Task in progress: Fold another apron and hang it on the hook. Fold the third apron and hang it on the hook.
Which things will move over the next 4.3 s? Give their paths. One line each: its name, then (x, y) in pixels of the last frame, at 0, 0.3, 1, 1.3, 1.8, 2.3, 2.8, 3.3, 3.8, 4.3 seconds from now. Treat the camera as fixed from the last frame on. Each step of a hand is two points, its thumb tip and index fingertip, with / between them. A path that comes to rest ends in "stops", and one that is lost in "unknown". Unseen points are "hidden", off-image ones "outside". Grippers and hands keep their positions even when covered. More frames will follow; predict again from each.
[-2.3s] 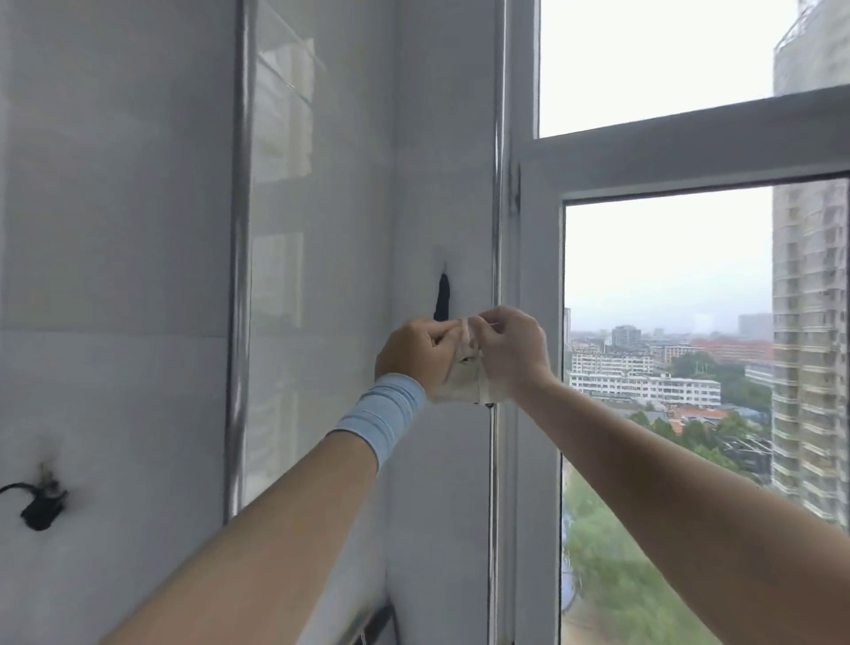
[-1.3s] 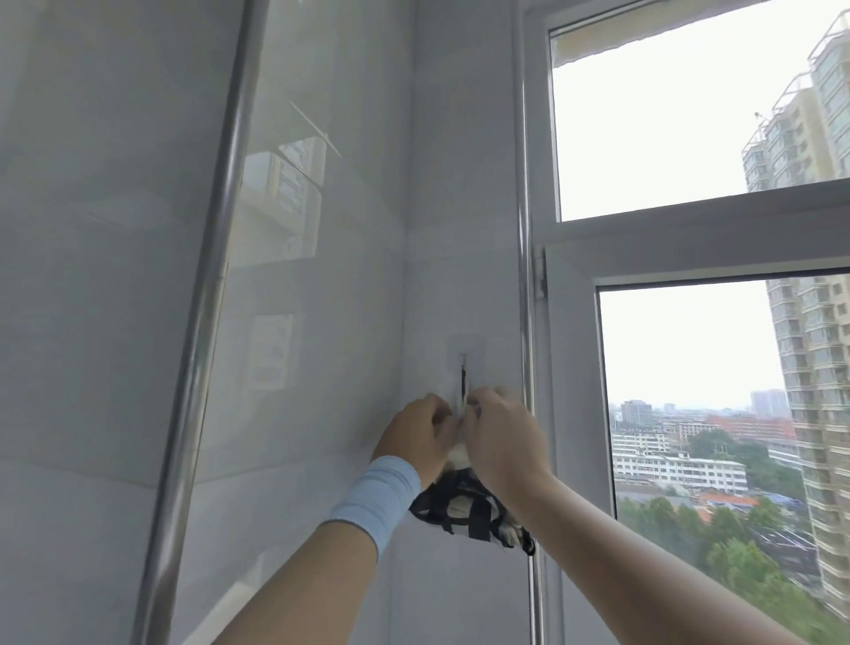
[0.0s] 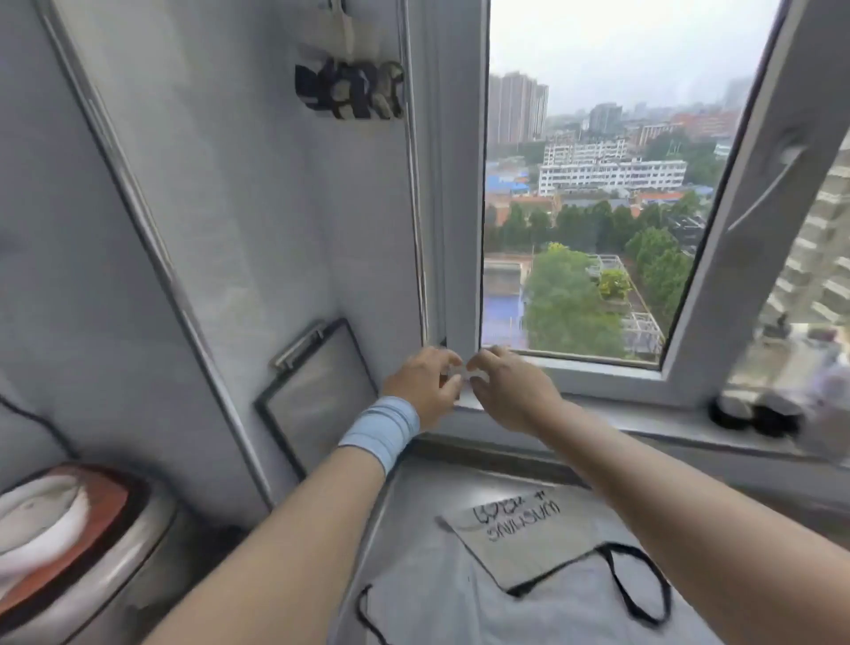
beige and black apron with black straps: (511, 598) (511, 598) outside outside (533, 604) (545, 625) (566, 611) (561, 629) outside outside
left hand: (458, 377)/(459, 366) (489, 544)/(489, 531) (467, 578)/(471, 558) (497, 600)/(510, 585) (495, 480)/(496, 437) (494, 599)/(490, 547) (487, 560)/(487, 530) (423, 606)/(421, 584) outside outside
right hand: (473, 376)/(468, 366) (534, 560)/(525, 543) (561, 596)/(549, 568) outside/(576, 622) (552, 490)/(543, 440) (542, 560)/(568, 523) (518, 586)/(528, 551) (562, 601)/(557, 594) outside outside

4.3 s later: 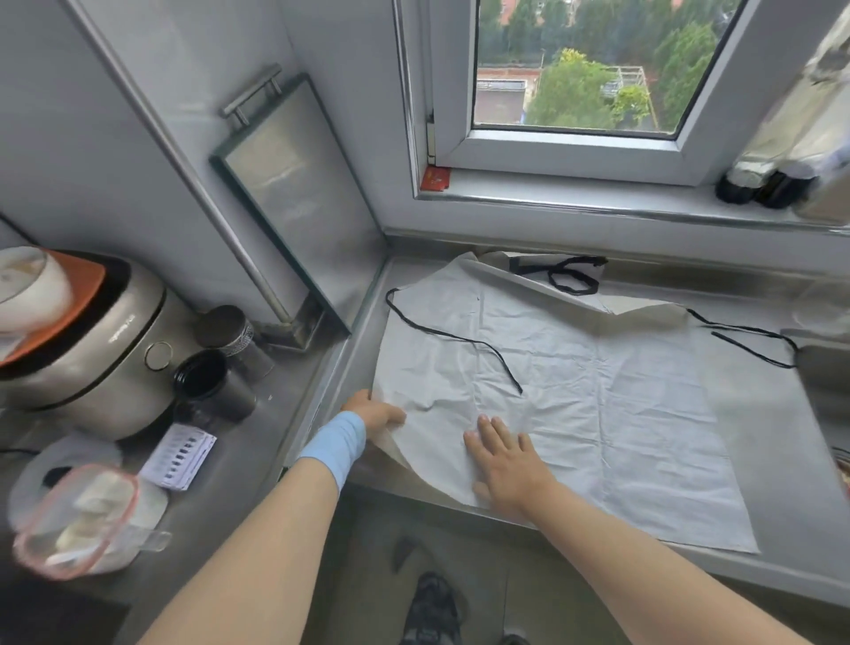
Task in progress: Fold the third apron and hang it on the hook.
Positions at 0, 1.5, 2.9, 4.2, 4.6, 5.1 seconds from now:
beige and black apron with black straps: (551, 399) (612, 409) (586, 428) (536, 344) (537, 338) (563, 328)
left hand: (410, 416)/(388, 404) (498, 426)/(495, 381) (469, 516)/(452, 533) (469, 270)/(467, 270) (464, 278)/(475, 276) (512, 284)/(505, 281)
right hand: (479, 476)/(471, 429) (565, 451)/(529, 413) (491, 446)/(467, 419) (486, 271)/(472, 270) (504, 275)/(479, 269) (516, 235)/(508, 237)

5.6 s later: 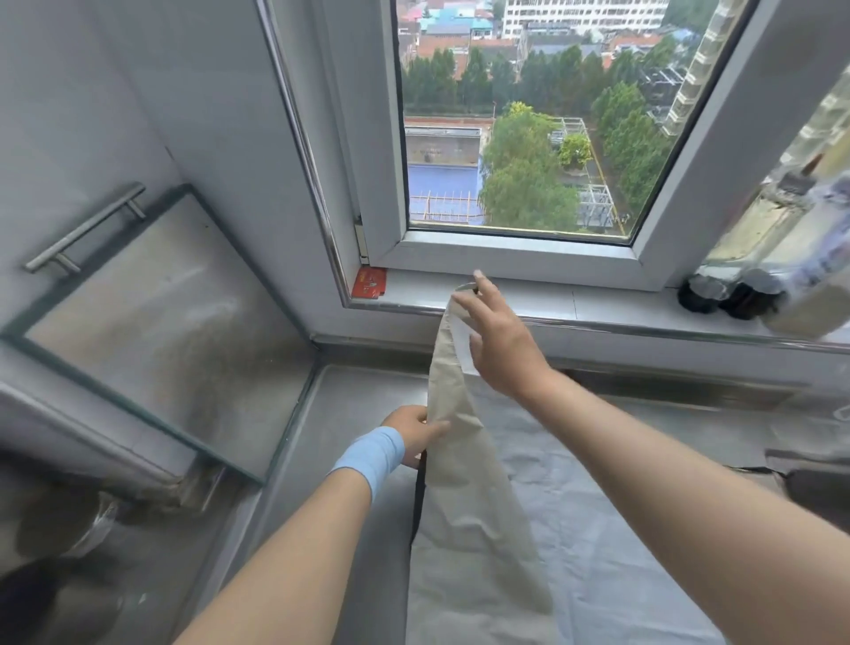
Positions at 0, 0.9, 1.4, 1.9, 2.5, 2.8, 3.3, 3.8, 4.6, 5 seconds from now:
beige and black apron with black straps: (545, 512) (526, 551) (531, 579) (538, 582) (558, 593) (567, 630) (492, 631) (471, 596) (465, 566) (459, 551)
left hand: (448, 428)/(447, 434) (435, 514)/(448, 446) (499, 556)/(477, 469) outside/(571, 561) outside/(608, 614) (645, 634)/(626, 615) (461, 639)/(470, 629) (453, 529)/(453, 528) (431, 444)/(428, 452) (391, 402)/(401, 422)
right hand: (480, 342)/(456, 304) (515, 488)/(515, 467) (580, 582)/(580, 529) outside/(705, 627) outside outside outside/(495, 643) (539, 531)/(533, 500) (474, 430)/(464, 423) (494, 440)/(490, 430)

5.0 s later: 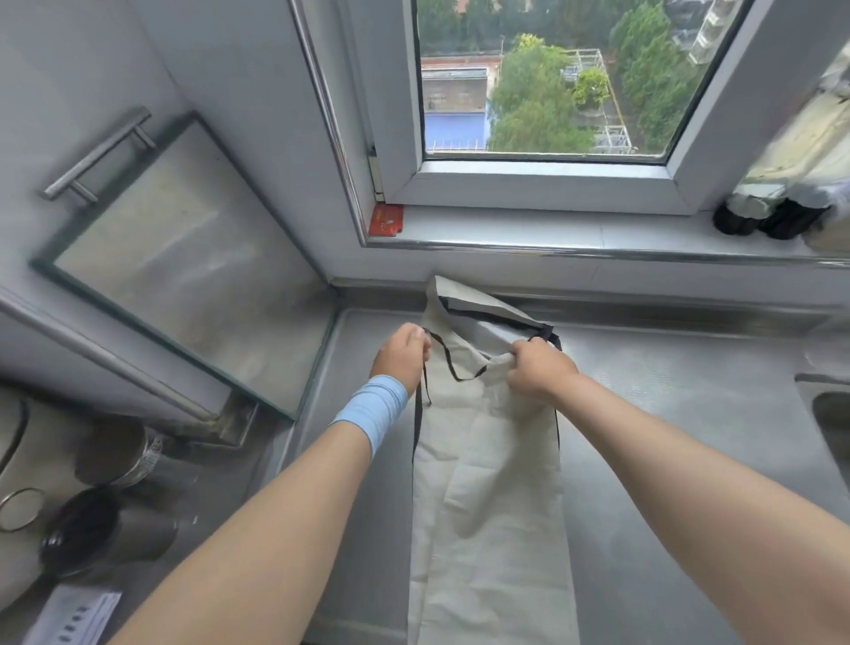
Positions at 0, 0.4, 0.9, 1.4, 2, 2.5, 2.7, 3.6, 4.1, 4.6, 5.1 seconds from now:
beige and black apron with black straps: (489, 472) (495, 480) (490, 463) (480, 449) (475, 448) (468, 448) (465, 446) (484, 467) (476, 463) (494, 444) (509, 449)
left hand: (417, 334)/(427, 353) (477, 428)/(487, 441) (461, 343)/(479, 338) (527, 343)/(509, 346) (481, 341)/(475, 351) (465, 408)/(478, 413) (479, 404)/(457, 414) (503, 422)/(504, 417) (505, 426)/(520, 400) (529, 374)/(522, 364) (522, 336)/(498, 336)
right hand: (520, 370)/(514, 362) (533, 364)/(525, 360) (549, 374)/(553, 353) (505, 370)/(506, 359) (505, 388)/(485, 353) (512, 356)/(492, 341) (495, 372)/(482, 373) (539, 409)/(525, 419) (535, 417)/(541, 398) (538, 395)/(523, 374) (539, 392)/(494, 356)

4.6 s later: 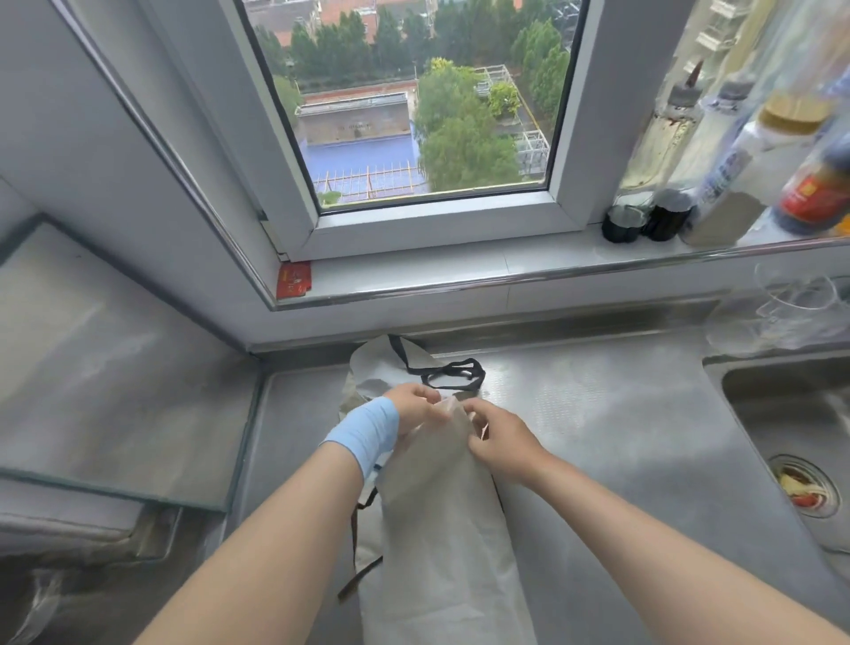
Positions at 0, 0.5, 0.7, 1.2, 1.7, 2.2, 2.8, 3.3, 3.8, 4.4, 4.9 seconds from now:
beige and black apron with black straps: (432, 499) (447, 501) (445, 507) (442, 478) (438, 494) (442, 528) (451, 562) (461, 596) (446, 527) (445, 490) (444, 490)
left hand: (454, 418)/(447, 407) (441, 380)/(418, 385) (407, 371)/(404, 387) (399, 332)/(398, 317) (406, 498)/(406, 450) (436, 621)/(426, 581) outside outside (351, 535)/(349, 512) (405, 525)/(397, 454) (364, 531)/(361, 543)
right hand: (468, 436)/(450, 418) (468, 433)/(419, 405) (461, 428)/(457, 436) (485, 420)/(487, 425) (447, 477)/(438, 435) (483, 614)/(466, 566) outside outside (488, 478)/(488, 426) (480, 508)/(472, 511) (463, 465)/(459, 445)

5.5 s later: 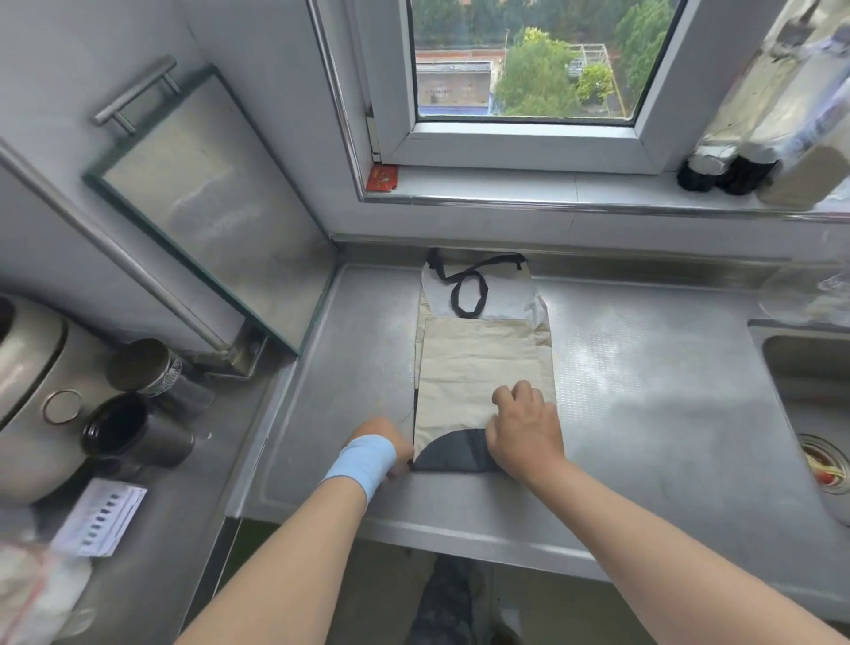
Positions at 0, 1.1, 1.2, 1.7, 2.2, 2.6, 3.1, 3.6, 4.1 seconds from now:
beige and black apron with black straps: (483, 372) (488, 380) (488, 381) (486, 377) (495, 403) (487, 409) (477, 393) (469, 379) (472, 384)
left hand: (399, 455)/(399, 464) (436, 446)/(432, 460) (436, 442)/(424, 421) (473, 448)/(464, 398) (456, 457)/(456, 448) (451, 394)/(445, 391) (413, 331)/(427, 318) (387, 295)/(383, 289) (424, 336)/(423, 336)
right hand: (502, 429)/(504, 414) (507, 460)/(498, 419) (506, 458)/(501, 419) (525, 485)/(513, 427) (528, 442)/(547, 445) (526, 371)/(521, 373) (496, 322)/(484, 310) (484, 266)/(476, 287) (484, 332)/(487, 330)

